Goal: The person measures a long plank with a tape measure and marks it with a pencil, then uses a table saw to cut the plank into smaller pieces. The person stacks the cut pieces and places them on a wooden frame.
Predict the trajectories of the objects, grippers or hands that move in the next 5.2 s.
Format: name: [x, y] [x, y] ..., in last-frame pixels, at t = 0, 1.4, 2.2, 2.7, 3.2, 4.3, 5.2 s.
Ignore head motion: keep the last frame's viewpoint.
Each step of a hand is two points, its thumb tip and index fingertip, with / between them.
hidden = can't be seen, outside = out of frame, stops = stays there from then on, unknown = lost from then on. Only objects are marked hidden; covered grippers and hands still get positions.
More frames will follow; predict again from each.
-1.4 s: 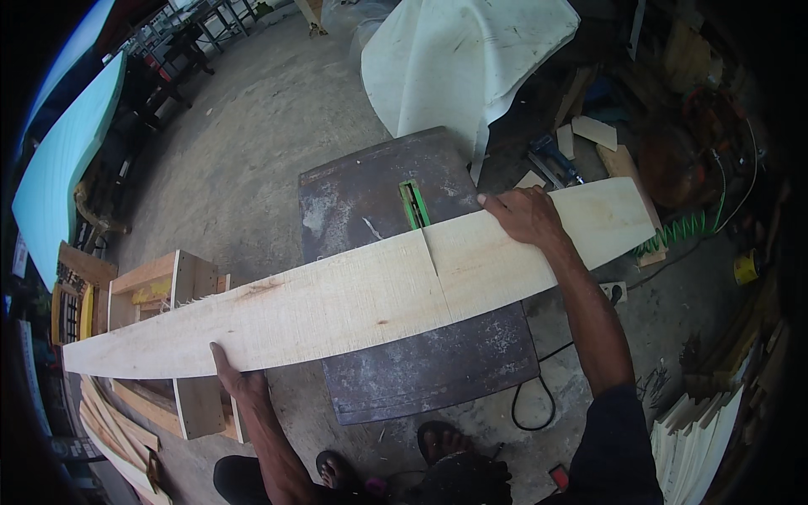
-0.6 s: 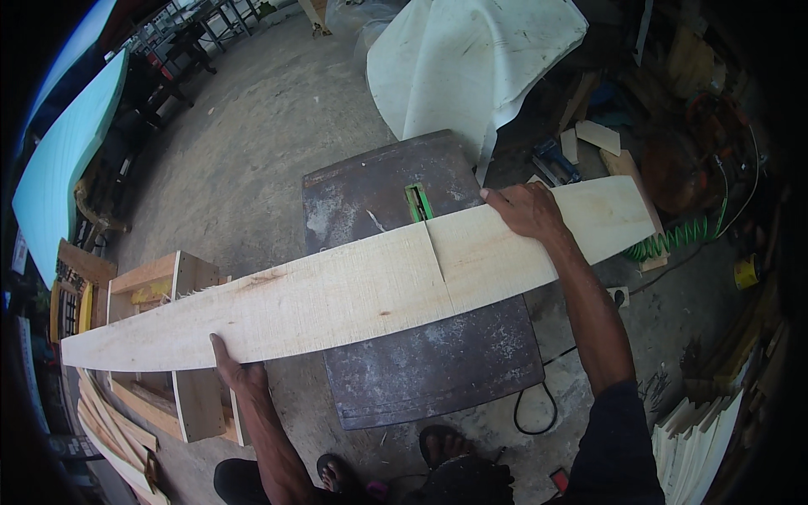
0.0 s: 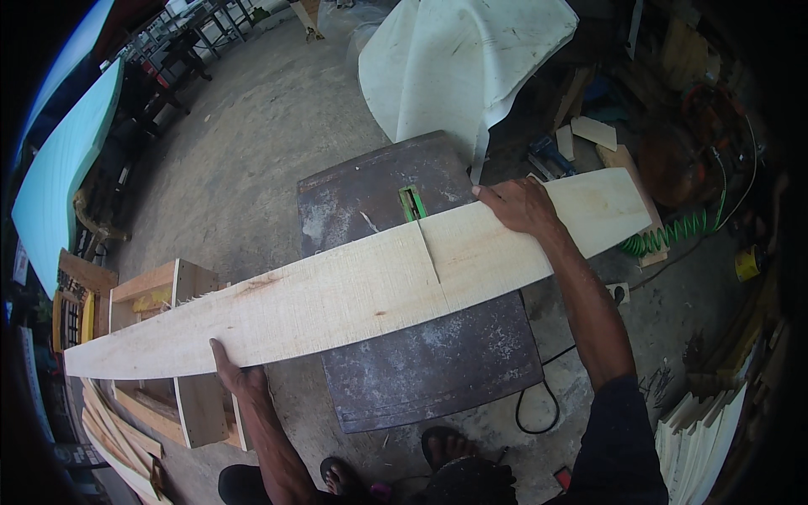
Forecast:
long pale wooden plank: [351, 293] [346, 279] [321, 285] [321, 286] [304, 291] [213, 272] [192, 301]
short board with a bark edge: hidden hidden hidden hidden [524, 221] [554, 383] [497, 443]
left hand: [212, 339]/[223, 327] [212, 325]/[222, 316] [242, 257]/[234, 267] [244, 261]/[235, 273] [243, 259]/[233, 274] [168, 260]/[170, 272] [437, 417]/[450, 378]
right hand: [478, 188]/[498, 208] [475, 176]/[495, 196] [473, 177]/[494, 192] [476, 178]/[497, 193] [474, 176]/[496, 190] [603, 324]/[595, 335] [533, 431]/[549, 408]

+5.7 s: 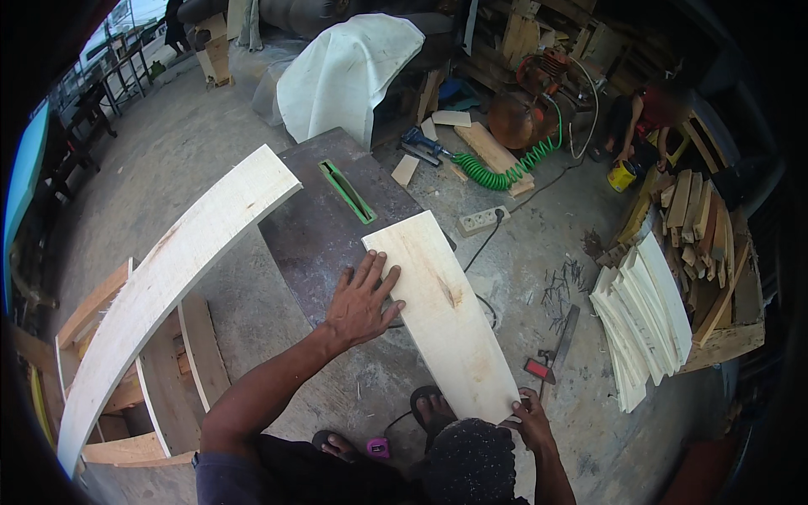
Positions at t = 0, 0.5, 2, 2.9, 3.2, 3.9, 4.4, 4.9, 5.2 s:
short board with a bark edge: [444, 316] [462, 314] [450, 293] [450, 289] [450, 289] [446, 294] [445, 297] [455, 286] [477, 299]
left hand: [400, 302]/[394, 268] [383, 291]/[374, 264] [367, 277]/[359, 252] [363, 273]/[357, 247] [365, 276]/[358, 249] [369, 281]/[362, 255] [371, 282]/[364, 257] [369, 292]/[363, 262] [374, 301]/[368, 274]
right hand: [513, 406]/[518, 390] [526, 371]/[524, 350] [514, 358]/[507, 340] [511, 355]/[503, 335] [513, 356]/[505, 337] [517, 358]/[512, 339] [517, 359]/[512, 341] [508, 363]/[505, 344] [501, 359]/[498, 351]

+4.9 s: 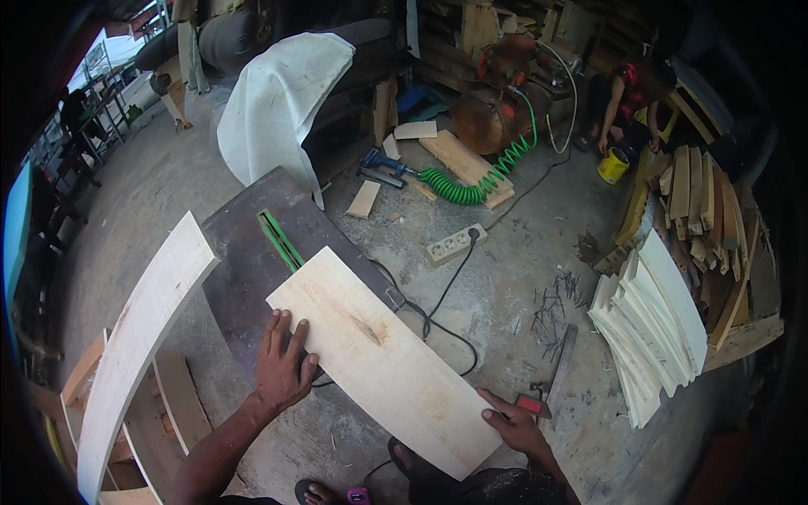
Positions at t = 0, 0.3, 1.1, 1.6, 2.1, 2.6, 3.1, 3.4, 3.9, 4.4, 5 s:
short board with a bark edge: [383, 362] [414, 372] [430, 390] [456, 347] [394, 397] [373, 396] [373, 396] [373, 396] hidden hidden hidden
short pale rectangular board: [675, 293] [675, 293] [675, 293] [675, 293] [665, 274] [665, 288] [433, 436] [383, 425] [387, 409] [385, 406] [342, 420]
left hand: [311, 356]/[301, 324] [314, 368]/[302, 341] [396, 439]/[384, 435] [422, 382]/[411, 359] [368, 429]/[386, 411] [379, 464]/[376, 447] [327, 430]/[337, 427] [290, 413]/[303, 417] [293, 409]/[301, 411] [297, 406]/[286, 404] [261, 429]/[250, 430]
right hand: [483, 414]/[479, 391] [476, 406]/[477, 393] [507, 415]/[500, 431] [565, 357]/[575, 343] [654, 272]/[666, 264] [687, 292]/[690, 267] [370, 419]/[375, 412] [450, 381]/[462, 361] [473, 384]/[482, 370] [472, 383]/[482, 370] [417, 397]/[424, 380]

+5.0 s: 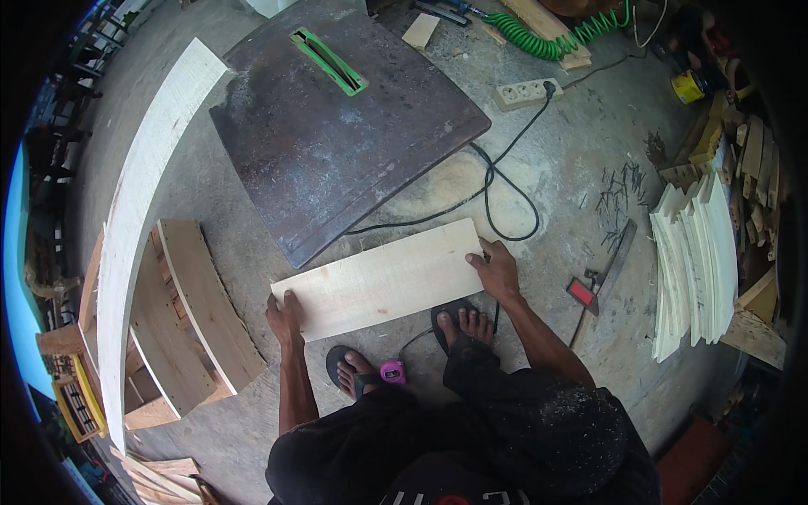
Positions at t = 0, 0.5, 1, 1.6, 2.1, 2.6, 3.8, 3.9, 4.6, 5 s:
short pale rectangular board: [381, 279] [378, 280] [374, 263] [369, 287] [369, 275] stops
left hand: [286, 292]/[273, 293] [281, 292]/[277, 290] [278, 289]/[273, 289] [271, 313]/[270, 316] [261, 307]/[261, 307] [249, 306]/[253, 305] [441, 316]/[449, 306] [442, 316]/[450, 306] [455, 310]/[466, 295] [457, 314]/[479, 291]
right hand: [468, 258]/[477, 239] [465, 258]/[476, 241] [446, 226]/[454, 213] [440, 253]/[446, 239] [445, 255]/[456, 239] [444, 259]/[466, 236] [577, 261]/[582, 255] [576, 261]/[580, 255] [490, 300]/[489, 288] [481, 297]/[484, 282]

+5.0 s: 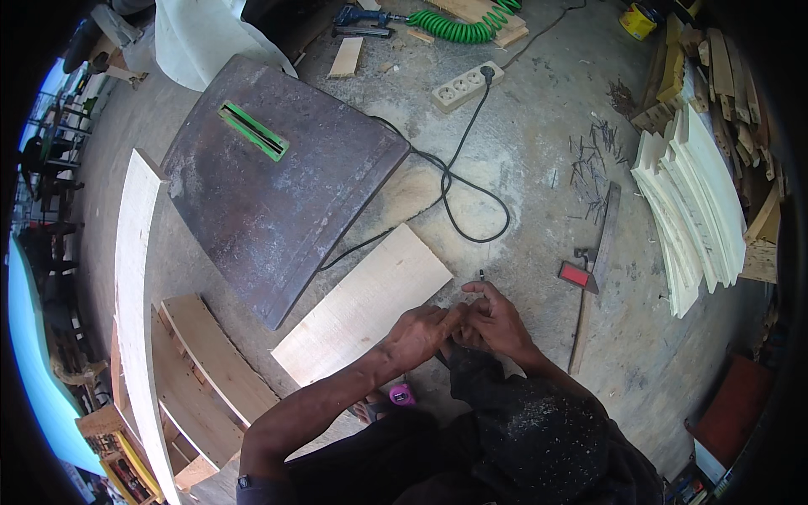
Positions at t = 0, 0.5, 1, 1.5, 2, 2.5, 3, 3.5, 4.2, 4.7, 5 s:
left hand: [445, 330]/[460, 304] [412, 251]/[408, 247] [498, 278]/[491, 275] outside/[639, 473] outside [600, 320]/[604, 269] [313, 275]/[300, 285] [305, 279]/[297, 287] [392, 315]/[384, 314] [407, 246]/[377, 228] [407, 247]/[377, 233]
right hand: [463, 310]/[467, 292] [495, 304]/[501, 301] [507, 300]/[506, 290] [554, 280]/[562, 265] [582, 318]/[585, 303] [619, 259]/[616, 247] [534, 263]/[522, 251] [555, 271]/[548, 260] [766, 348]/[743, 403] [685, 229]/[687, 214] [660, 234]/[659, 214]

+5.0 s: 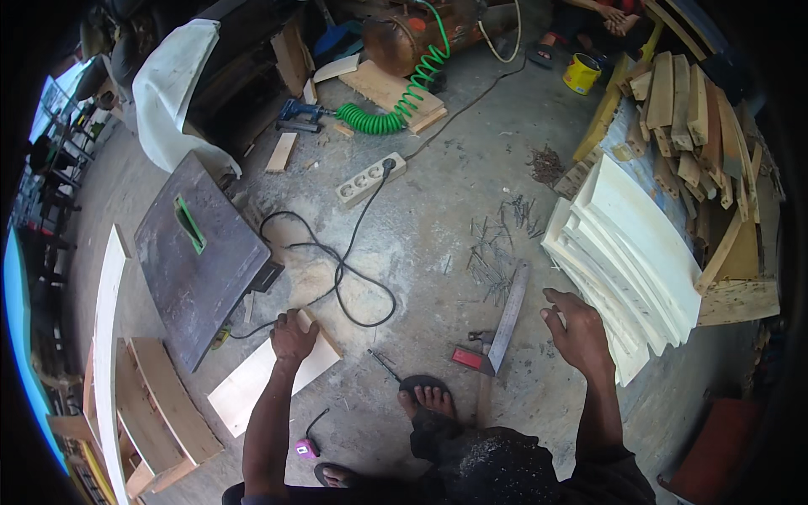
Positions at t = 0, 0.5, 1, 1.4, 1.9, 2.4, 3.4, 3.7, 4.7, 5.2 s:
short board with a bark edge: hidden [282, 362] [282, 362] [282, 362] [282, 362] [390, 431] [326, 392] [326, 392] [326, 392] hidden
short pale rectangular board: [269, 372] [271, 426] [267, 448] [259, 438] [228, 414] [231, 441] [262, 429] [264, 433] [240, 498] [241, 504]
left hand: [316, 326]/[294, 311] [348, 400]/[333, 383] [313, 420]/[303, 406] [244, 433]/[246, 437] [288, 399]/[303, 395] [281, 447]/[292, 439] [312, 476]/[308, 483] [340, 484]/[344, 494] [275, 495]/[288, 492] [278, 501]/[286, 493]
right hand: [550, 316]/[552, 294] [438, 397]/[431, 379] [359, 403]/[362, 388] [348, 430]/[356, 412] [292, 367]/[292, 335] [306, 421]/[307, 401] [238, 331]/[239, 317] [245, 341]/[249, 325] [272, 382]/[269, 352] [275, 382]/[269, 352]

